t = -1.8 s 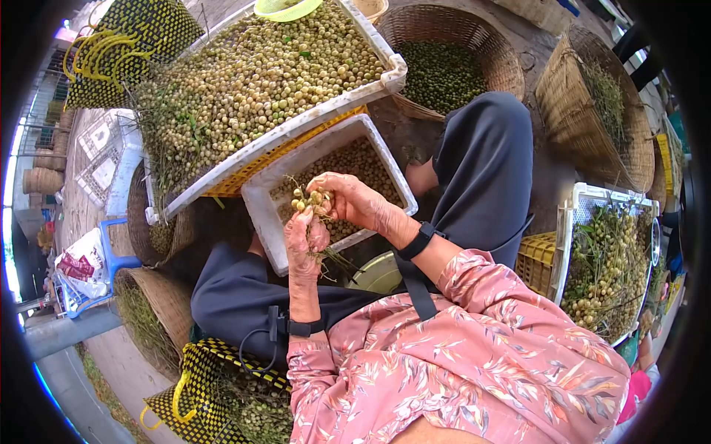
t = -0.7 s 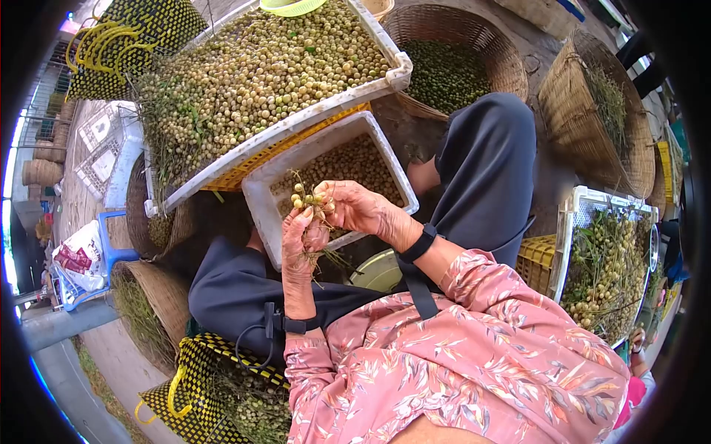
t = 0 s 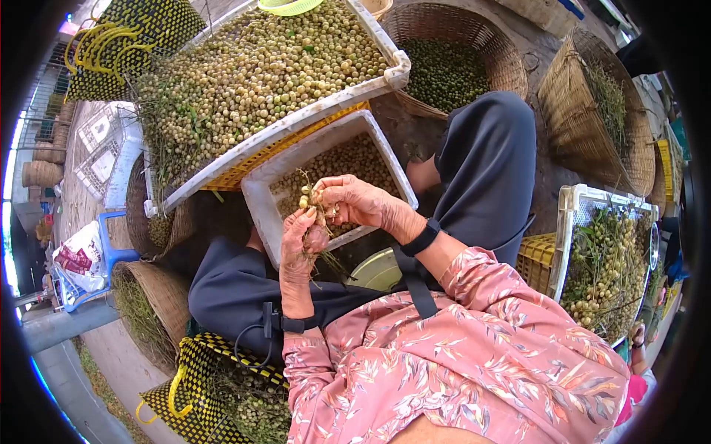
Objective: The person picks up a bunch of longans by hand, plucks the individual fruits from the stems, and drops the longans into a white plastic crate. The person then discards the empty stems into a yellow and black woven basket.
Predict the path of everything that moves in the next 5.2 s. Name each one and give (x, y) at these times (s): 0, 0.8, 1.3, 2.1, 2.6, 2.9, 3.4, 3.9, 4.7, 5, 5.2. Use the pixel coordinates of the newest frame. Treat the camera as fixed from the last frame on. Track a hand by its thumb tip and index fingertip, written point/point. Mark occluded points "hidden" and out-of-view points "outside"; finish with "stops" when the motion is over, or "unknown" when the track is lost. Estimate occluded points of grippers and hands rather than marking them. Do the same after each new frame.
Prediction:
small longan bunch with green stems: (312, 211) (303, 204) (315, 206) (323, 212) (297, 200) (163, 414) hidden hidden hidden hidden hidden
large longan bunch on stems: hidden hidden hidden hidden hidden hidden hidden hidden (216, 75) (237, 70) (231, 68)
left hand: (310, 211)/(317, 215) (301, 204)/(312, 204) (319, 208)/(329, 214) (316, 211)/(328, 217) (265, 219)/(287, 221) (130, 436)/(130, 429) (188, 374)/(154, 369) (193, 155)/(181, 154) (231, 73)/(230, 82) (244, 78)/(238, 79) (230, 98)/(211, 86)
right hand: (322, 195)/(318, 198) (320, 185)/(314, 184) (324, 176)/(315, 183) (321, 180)/(314, 186) (320, 174)/(314, 171) (320, 205)/(321, 188) (274, 168)/(271, 152) (328, 147)/(329, 135) (323, 149)/(323, 139) (297, 96)/(303, 93) (289, 62)/(302, 69)

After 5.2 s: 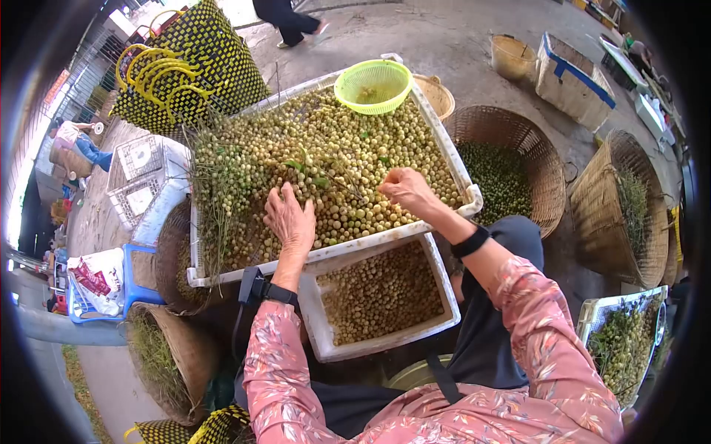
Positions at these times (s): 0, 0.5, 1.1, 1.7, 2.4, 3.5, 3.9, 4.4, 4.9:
large longan bunch on stems: (311, 172) (292, 180) (326, 157) (324, 176) (327, 189) (320, 181) (326, 192) stops
left hand: (307, 204)/(288, 186) (246, 216)/(236, 203) (251, 209)/(239, 201) (328, 187)/(341, 184) (322, 200)/(327, 198) (317, 189)/(326, 187) (325, 204)/(330, 204) (328, 203)/(327, 201) (332, 211)/(330, 213)
right hand: (378, 187)/(387, 195) (342, 172)/(345, 178) (362, 164)/(370, 175) (358, 177)/(364, 189) (344, 214)/(349, 222) (347, 232)/(345, 210) (342, 249)/(344, 226) (356, 208)/(355, 198) (366, 206)/(364, 201)

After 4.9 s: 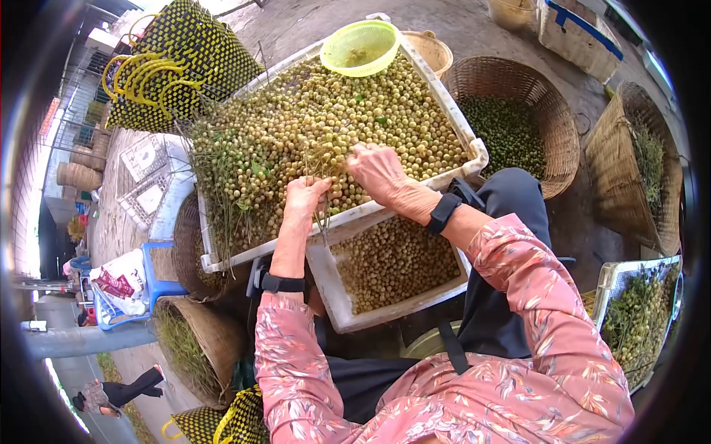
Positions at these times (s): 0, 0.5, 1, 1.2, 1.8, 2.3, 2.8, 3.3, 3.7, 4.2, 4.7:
large longan bunch on stems: (320, 163) (317, 168) (333, 168) (340, 168) (340, 129) (344, 119) (347, 141) (342, 152) (348, 163) (323, 158) (337, 162)
left hand: (328, 180)/(327, 183) (309, 180)/(307, 180) (363, 185)/(356, 182) (374, 191)/(364, 184) (324, 183)/(326, 179) (345, 167)/(347, 163) (349, 156)/(358, 162) (347, 164)/(346, 167) (341, 185)/(334, 184) (324, 167)/(329, 174) (342, 169)/(346, 178)
right hand: (362, 171)/(359, 166) (372, 133)/(382, 138) (341, 180)/(359, 194) (347, 175)/(355, 187) (352, 131)/(358, 143) (365, 122)/(359, 131) (359, 155)/(360, 163) (354, 191)/(346, 178) (378, 149)/(371, 141) (373, 138)/(377, 128) (350, 200)/(357, 197)

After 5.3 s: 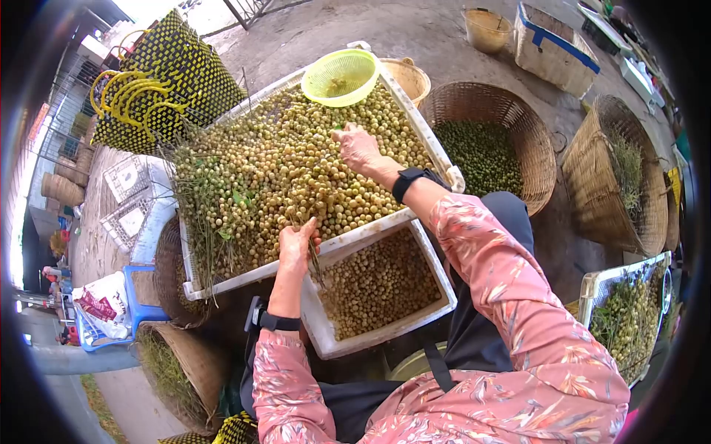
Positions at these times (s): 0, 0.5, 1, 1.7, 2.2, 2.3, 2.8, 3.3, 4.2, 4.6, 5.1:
large longan bunch on stems: (304, 208) (265, 214) (288, 203) (294, 188) (296, 185) (301, 197) (290, 202) (318, 281) (352, 317) (352, 323) (386, 317)
left hand: (315, 219)/(313, 228) (275, 215)/(277, 224) (299, 209)/(301, 215) (309, 180)/(313, 178) (326, 190)/(327, 186) (325, 207)/(323, 205) (312, 233)/(304, 231) (322, 362)/(357, 353) (337, 334)/(342, 336) (348, 344)/(348, 338) (386, 337)/(379, 337)
right hand: (344, 148)/(337, 143) (341, 147)/(345, 150) (364, 157)/(365, 149) (306, 223)/(319, 233) (327, 196)/(324, 201) (321, 205)/(318, 204) (335, 153)/(331, 156) (356, 308)/(360, 312) (382, 364)/(386, 358) (400, 294)/(398, 300) (340, 294)/(361, 278)

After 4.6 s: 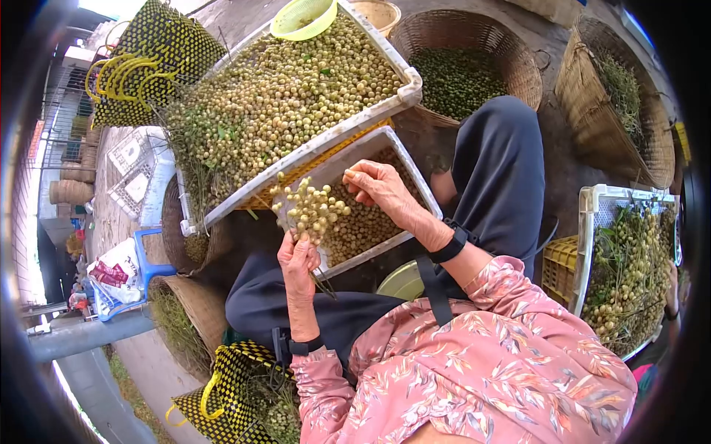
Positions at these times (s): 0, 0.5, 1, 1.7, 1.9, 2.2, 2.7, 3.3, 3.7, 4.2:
large longan bunch on stems: (309, 213) (350, 213) (346, 228) (329, 217) (322, 212) (329, 195) (322, 198) (323, 201) (333, 202) (325, 194)
left hand: (306, 236)/(307, 230) (351, 235)/(345, 235) (357, 233)/(356, 237) (343, 219)/(337, 210) (342, 218)/(334, 216) (354, 212)/(349, 199) (330, 223)/(331, 214) (342, 223)/(337, 207) (338, 216)/(347, 217) (298, 207)/(310, 199)
right hand: (348, 174)/(350, 184) (301, 191)/(324, 177) (312, 151)/(317, 157) (355, 196)/(358, 191) (349, 203)/(355, 199) (341, 204)/(350, 206) (335, 219)/(343, 211) (332, 206)/(338, 206) (332, 210)/(339, 209) (349, 186)/(354, 187)

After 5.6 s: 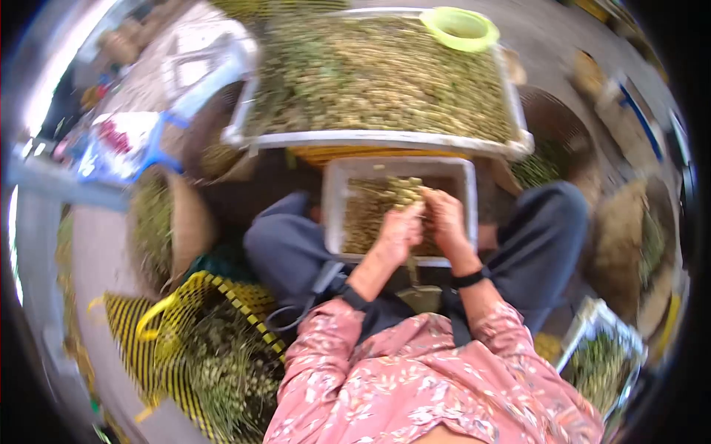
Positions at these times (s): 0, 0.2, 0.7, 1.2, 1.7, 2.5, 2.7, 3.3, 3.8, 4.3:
large longan bunch on stems: (404, 195) (407, 191) (418, 188) (408, 192) (409, 195) (409, 196) (413, 195) (407, 195) (405, 195) (397, 194)
left hand: (419, 203)/(416, 213) (413, 202)/(418, 208) (424, 205)/(424, 213) (419, 211)/(416, 217) (418, 216)/(416, 219) (417, 216)/(417, 222) (416, 214)/(416, 220) (419, 212)/(418, 215) (404, 204)/(409, 205) (404, 201)/(402, 209)
right hand: (426, 190)/(428, 199) (448, 185)/(447, 191) (432, 186)/(435, 185) (418, 203)/(428, 184) (425, 208)/(425, 203) (427, 209)/(425, 207) (434, 198)/(435, 188) (416, 213)/(421, 210) (409, 216)/(415, 217) (413, 217)/(414, 222)

